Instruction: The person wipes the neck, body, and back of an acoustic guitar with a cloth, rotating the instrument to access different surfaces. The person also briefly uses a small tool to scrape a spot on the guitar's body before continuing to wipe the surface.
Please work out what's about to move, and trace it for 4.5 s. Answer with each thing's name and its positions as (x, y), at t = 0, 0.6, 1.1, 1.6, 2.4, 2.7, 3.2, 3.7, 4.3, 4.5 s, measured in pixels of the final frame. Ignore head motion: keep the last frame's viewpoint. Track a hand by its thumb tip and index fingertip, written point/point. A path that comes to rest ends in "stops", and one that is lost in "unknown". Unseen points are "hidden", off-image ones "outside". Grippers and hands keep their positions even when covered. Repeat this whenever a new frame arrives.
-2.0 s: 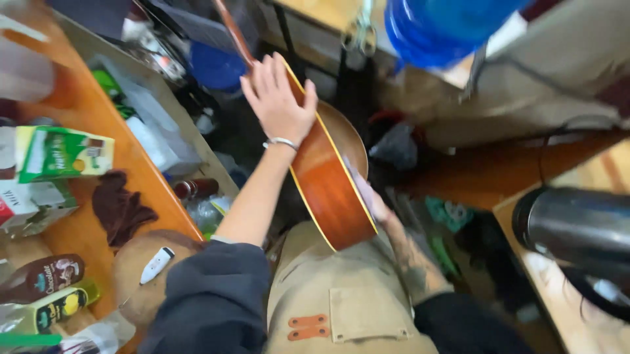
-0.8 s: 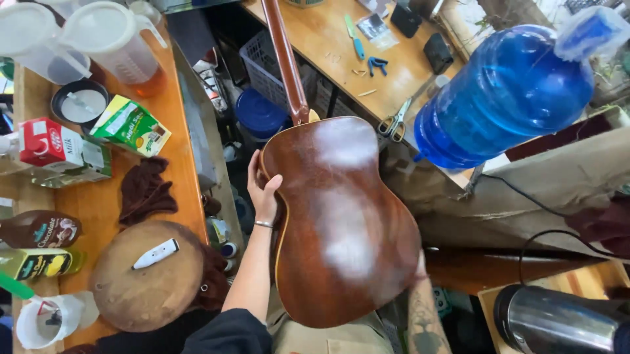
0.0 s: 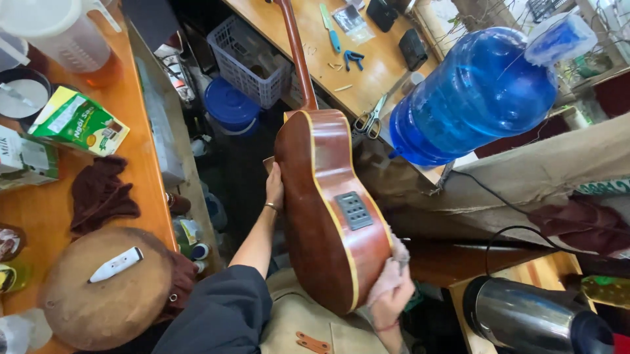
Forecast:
light grey cleaning cloth: (390, 270) (366, 257) (357, 249) (338, 227) (345, 230) (343, 228) (337, 221) (341, 226) (385, 211) (341, 195)
left hand: (275, 162)/(284, 164) (281, 167)/(290, 170) (287, 173)/(288, 180) (305, 201)/(290, 183) (310, 201)/(290, 179) (310, 201)/(291, 179) (306, 202)/(291, 182) (308, 205)/(291, 185) (309, 204)/(290, 180) (308, 202)/(290, 178)
right hand: (397, 261)/(393, 241) (371, 252)/(372, 232) (359, 250)/(362, 224) (322, 246)/(321, 224) (341, 231)/(339, 220) (341, 221)/(340, 208) (337, 217)/(338, 204) (346, 223)/(357, 198) (399, 209)/(397, 198) (355, 206)/(346, 201)

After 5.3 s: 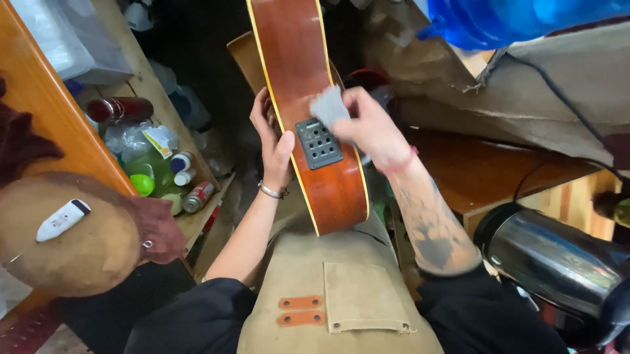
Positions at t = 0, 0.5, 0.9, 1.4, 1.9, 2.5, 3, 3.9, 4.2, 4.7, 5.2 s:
brown acoustic guitar: (300, 84) (295, 78) (300, 73) (301, 64) (305, 62) (292, 67) (291, 71) (299, 79) (298, 76) (300, 83) (298, 78)
light grey cleaning cloth: (332, 110) (330, 98) (321, 96) (313, 95) (293, 100) (306, 107) (309, 116) (296, 83) (296, 101) (319, 146) (317, 139)
left hand: (292, 133)/(262, 91) (295, 133)/(264, 93) (301, 133)/(267, 91) (302, 132)/(269, 91) (303, 131)/(271, 93) (293, 139)/(288, 138) (294, 150)/(296, 145) (295, 132)/(258, 85) (302, 146)/(254, 102) (335, 171)/(267, 113) (330, 162)/(264, 112)
right hand: (335, 133)/(337, 114) (323, 111)/(333, 94) (330, 112)/(330, 112) (323, 115)/(314, 108) (302, 118)/(285, 119) (323, 122)/(303, 111) (346, 145)/(340, 125) (347, 143)/(361, 102) (349, 142)/(365, 101) (353, 142)/(363, 102) (358, 142)/(363, 101)

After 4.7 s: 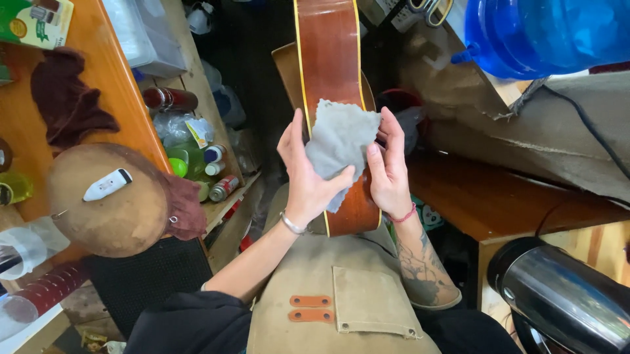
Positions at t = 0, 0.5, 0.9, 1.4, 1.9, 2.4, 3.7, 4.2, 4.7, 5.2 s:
brown acoustic guitar: (331, 87) (330, 81) (330, 81) (332, 81) (329, 96) (324, 93) (313, 86) (331, 96) stops
light grey cleaning cloth: (341, 146) (340, 141) (338, 139) (333, 136) (274, 164) (348, 259) (336, 157) (316, 147) (319, 127) (318, 138)
left hand: (353, 171)/(297, 110) (349, 162)/(295, 110) (351, 163)/(295, 106) (327, 166)/(297, 121) (278, 185)/(272, 169) (351, 274)/(337, 262) (311, 195)/(310, 143) (342, 206)/(337, 171) (343, 201)/(331, 162) (340, 202)/(333, 175)
right hand: (374, 146)/(388, 110) (378, 146)/(388, 108) (377, 147)/(391, 107) (379, 147)/(394, 110) (375, 154)/(387, 120) (360, 285)/(348, 216) (342, 185)/(343, 166) (318, 173)/(326, 142) (306, 172)/(322, 124) (307, 184)/(324, 130)

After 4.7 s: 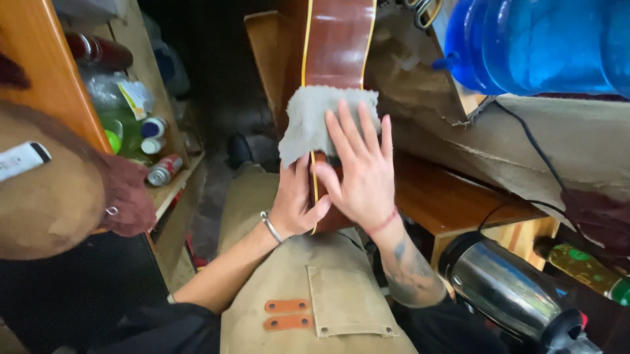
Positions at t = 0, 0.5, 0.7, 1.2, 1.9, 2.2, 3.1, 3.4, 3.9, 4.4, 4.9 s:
light grey cleaning cloth: (325, 120) (322, 132) (328, 141) (326, 140) (323, 142) (326, 185) (321, 155) (321, 156) (319, 156) (320, 142) (327, 174)
left hand: (333, 199)/(321, 157) (328, 199)/(319, 170) (328, 202)/(311, 159) (324, 200)/(322, 167) (323, 193)/(301, 138) (323, 182)/(302, 132) (330, 184)/(304, 143) (327, 186)/(308, 149) (328, 192)/(319, 162) (327, 197)/(326, 171) (327, 202)/(323, 176)
right hand: (307, 168)/(327, 116) (306, 182)/(328, 123) (304, 197)/(331, 136) (287, 205)/(331, 142) (295, 213)/(324, 154) (336, 230)/(339, 201) (305, 205)/(328, 144) (303, 213)/(325, 148) (302, 209)/(318, 147) (308, 176)/(321, 128) (317, 232)/(340, 174)

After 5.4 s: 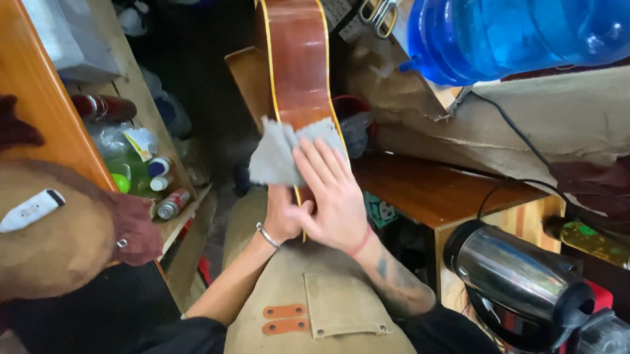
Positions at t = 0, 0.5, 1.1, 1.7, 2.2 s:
light grey cleaning cloth: (293, 152) (321, 220) (314, 210) (309, 127) (322, 222)
left hand: (315, 200)/(286, 150) (324, 198)/(281, 144) (327, 192)/(275, 143) (315, 201)/(282, 147) (314, 207)/(275, 146)
right hand: (277, 210)/(296, 150) (326, 244)/(328, 231) (334, 227)/(341, 201) (346, 138)/(331, 111) (340, 234)/(339, 234)

